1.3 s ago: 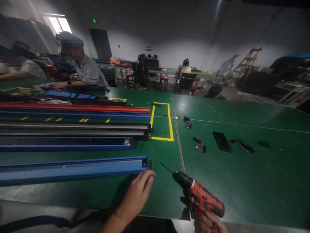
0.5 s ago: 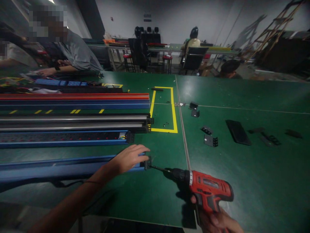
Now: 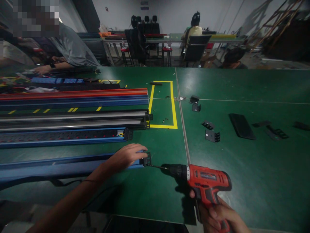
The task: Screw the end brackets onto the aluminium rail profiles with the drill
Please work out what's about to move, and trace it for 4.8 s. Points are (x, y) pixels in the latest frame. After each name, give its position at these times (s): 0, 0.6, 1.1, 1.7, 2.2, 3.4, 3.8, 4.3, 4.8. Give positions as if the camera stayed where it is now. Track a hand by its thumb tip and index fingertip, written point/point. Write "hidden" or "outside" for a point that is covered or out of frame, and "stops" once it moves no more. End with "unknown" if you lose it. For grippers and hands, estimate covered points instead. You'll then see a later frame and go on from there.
red and black cordless drill: (205, 181) (202, 179) (204, 179) (200, 171) (198, 168) (193, 167) stops
left hand: (140, 155)/(147, 157) (141, 155)/(147, 157) (141, 155)/(147, 157) (140, 155)/(149, 157) (141, 155)/(147, 157) (139, 153)/(146, 160) (143, 156)/(150, 150) (117, 171)/(119, 151) (119, 169)/(120, 150)
right hand: (208, 212)/(190, 194) (205, 209)/(189, 192) (207, 210)/(191, 193) (205, 200)/(191, 186) (204, 195)/(190, 182) (186, 179)/(193, 182) stops

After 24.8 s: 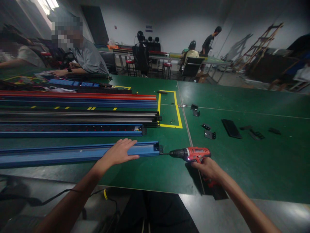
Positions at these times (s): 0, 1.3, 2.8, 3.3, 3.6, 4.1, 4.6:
red and black cordless drill: (196, 155) (196, 154) (209, 160) (232, 170) (231, 168) (230, 168) (229, 169)
right hand: (192, 164)/(198, 168) (193, 163)/(198, 168) (204, 168)/(211, 173) (224, 173)/(233, 182) (222, 174)/(232, 181) (221, 174)/(229, 182) (221, 174)/(229, 183)

